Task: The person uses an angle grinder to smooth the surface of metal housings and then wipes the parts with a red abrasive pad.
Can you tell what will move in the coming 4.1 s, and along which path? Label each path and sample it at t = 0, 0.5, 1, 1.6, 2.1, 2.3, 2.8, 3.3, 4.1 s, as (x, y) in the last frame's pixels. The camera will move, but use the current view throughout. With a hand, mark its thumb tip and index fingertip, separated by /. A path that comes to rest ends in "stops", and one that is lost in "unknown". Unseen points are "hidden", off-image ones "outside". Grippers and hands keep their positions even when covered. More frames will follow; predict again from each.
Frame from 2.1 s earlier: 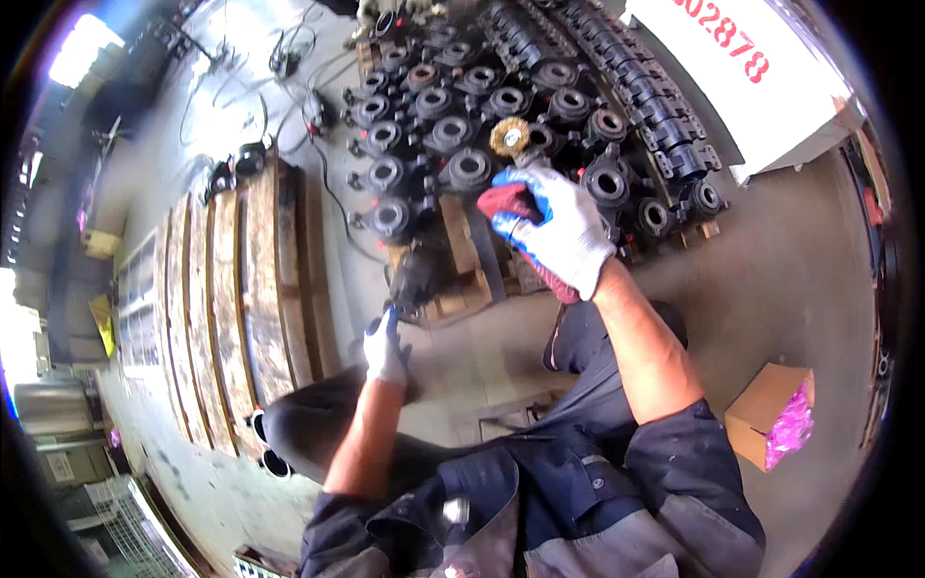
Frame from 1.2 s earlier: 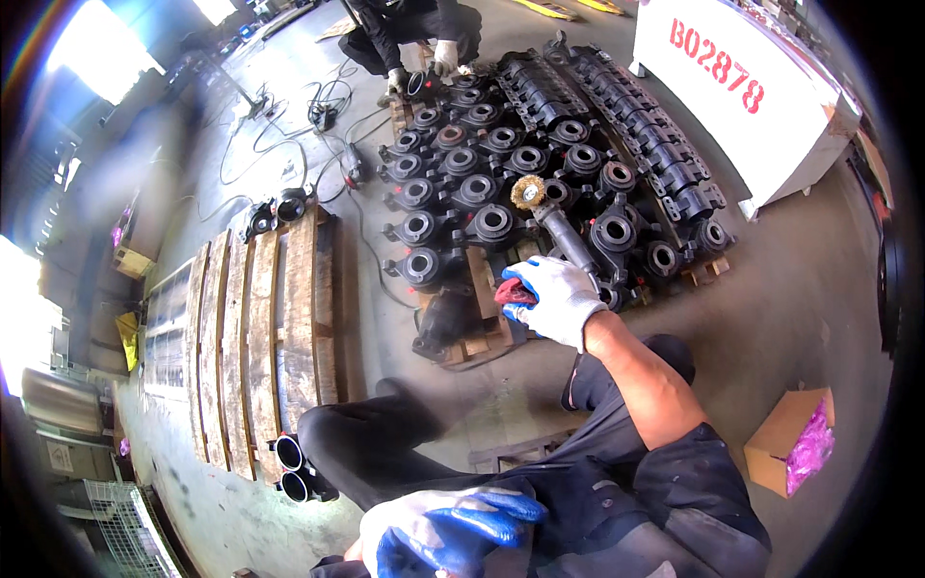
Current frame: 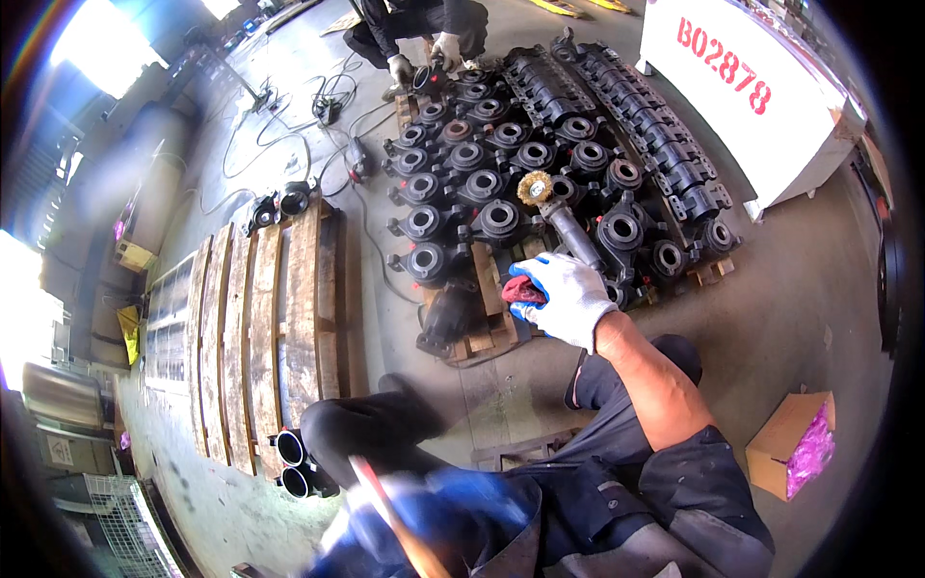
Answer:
red abrasive pad: (520, 292) (519, 298) (515, 307) (514, 311) (520, 303) (522, 296) (527, 289) stops
cigarette: (396, 520) hidden hidden hidden hidden (284, 333) (441, 369) (483, 388) (489, 391)
left hand: (312, 424)/(370, 371) (246, 369)/(266, 335) (252, 368)/(266, 343) (259, 363)/(274, 340) (261, 362)/(277, 337) (264, 360)/(279, 334) (441, 388)/(447, 381) (486, 405)/(489, 399) (495, 414)/(491, 400)
right hand: (522, 306)/(520, 271) (521, 305)/(521, 291) (519, 323)/(512, 288) (518, 327)/(510, 293) (521, 319)/(516, 286) (522, 312)/(521, 279) (526, 304)/(527, 270) stops

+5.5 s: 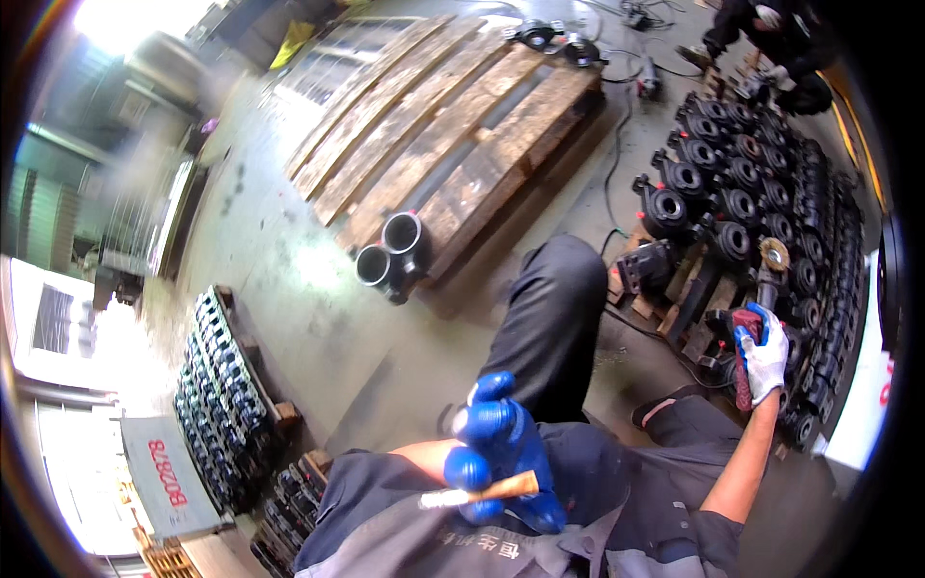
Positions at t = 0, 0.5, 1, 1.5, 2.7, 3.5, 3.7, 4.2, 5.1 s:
red abrasive pad: (744, 344) (732, 328) (750, 318) (760, 319) (755, 326) (756, 324) (757, 323) (753, 314) (745, 323)
black metal housing: (646, 267) (646, 267) (646, 267) (644, 260) (642, 300) (641, 302) (643, 303) (655, 294) (422, 206)
cigarette: (480, 493) (519, 521) (473, 522) (518, 497) stops
left hand: (538, 449)/(559, 421) (519, 464)/(570, 434) (592, 446)/(669, 461) (645, 283)/(631, 277) (629, 325)/(615, 318) (627, 321)/(610, 313) (628, 322)/(614, 318) (654, 314)/(638, 315) (457, 218)/(454, 228)
right hand: (743, 330)/(755, 308) (730, 312)/(741, 295) (742, 324)/(759, 299) (751, 326)/(770, 303) (744, 337)/(763, 305) (745, 336)/(765, 304) (748, 333)/(766, 302) (745, 317)/(759, 291) (741, 318)/(756, 301)

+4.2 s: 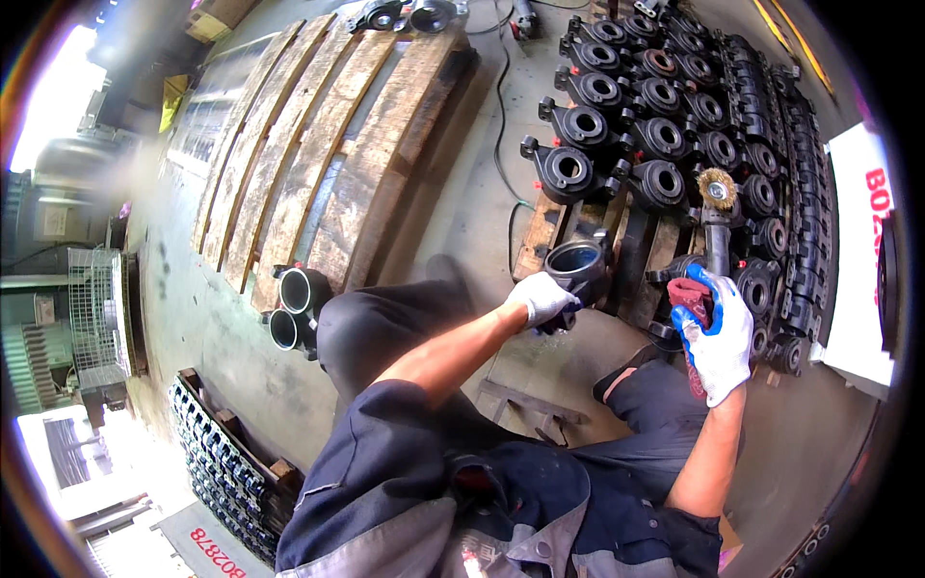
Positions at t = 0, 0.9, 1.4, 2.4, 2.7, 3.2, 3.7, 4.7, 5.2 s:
red abrasive pad: (691, 303) (681, 304) (666, 293) (700, 322) (671, 343) (686, 323) (721, 325) (718, 286) (729, 323)
black metal housing: (578, 269) (315, 247) (313, 251) (329, 246) (316, 243) stops
left hand: (575, 304)/(560, 306) (348, 252)/(349, 262) (346, 259)/(342, 273) (334, 214)/(331, 205) (577, 320)/(579, 250) (672, 381)/(669, 362) (678, 381)/(681, 365) (673, 365)/(676, 328) (683, 382)/(686, 352)
right hand: (680, 311)/(696, 271) (677, 306)/(696, 274) (667, 310)/(680, 269) (686, 303)/(697, 276) (673, 299)/(674, 284) (702, 294)/(698, 266) (709, 348)/(696, 299) (721, 303)/(690, 275) (733, 342)/(709, 283)

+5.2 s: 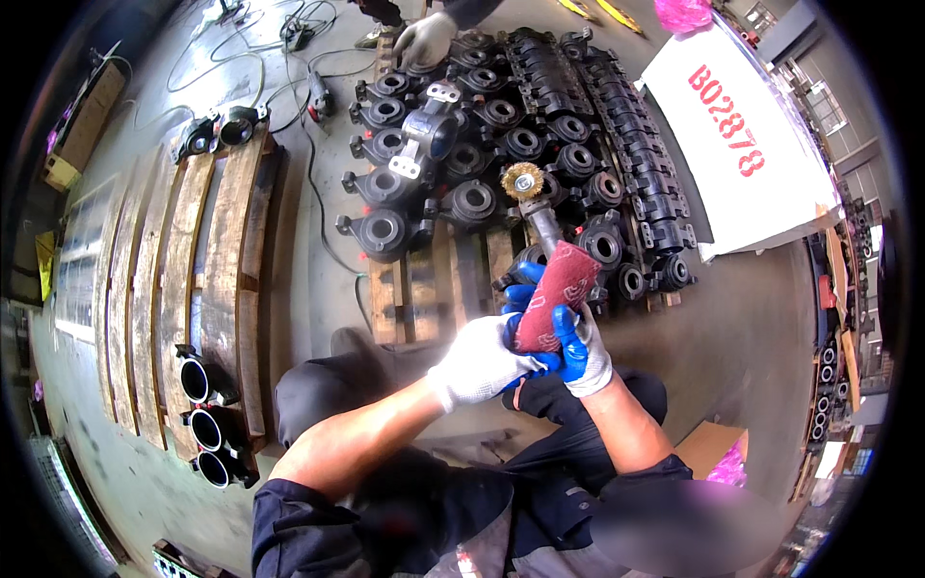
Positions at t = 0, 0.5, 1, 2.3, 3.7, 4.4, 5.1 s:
red abrasive pad: (555, 298) (566, 299) (554, 300) (609, 261) (595, 190) stops
cigarette: (467, 562) (467, 562) (467, 562) hidden hidden (412, 529) (476, 351)
left hand: (547, 365)/(540, 338) (562, 365)/(548, 335) (553, 369)/(538, 335) (532, 377)/(535, 343) (470, 480)/(525, 475) (487, 458)/(542, 422) (509, 397)/(513, 355)
right hand: (564, 312)/(530, 271) (568, 312)/(538, 263) (557, 305)/(528, 272) (635, 251)/(626, 234) (684, 252)/(659, 230) (691, 256)/(650, 231) (683, 254)/(651, 232)

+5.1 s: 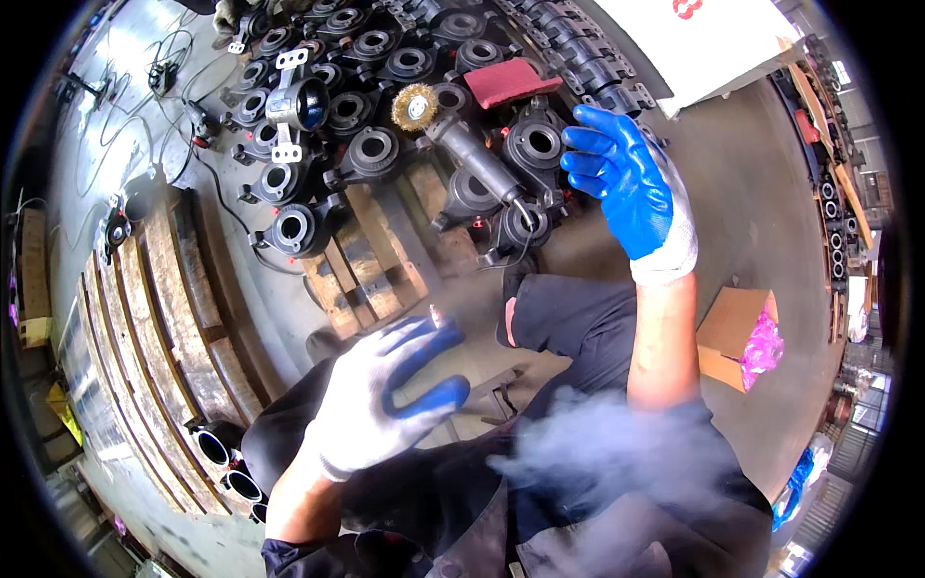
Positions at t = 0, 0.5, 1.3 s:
cigarette: (435, 316) (463, 339) hidden
left hand: (455, 394)/(448, 337) (463, 384)/(459, 350) (458, 379)/(454, 358)
right hand: (637, 131)/(582, 112) (636, 133)/(582, 115) (607, 139)/(562, 122)

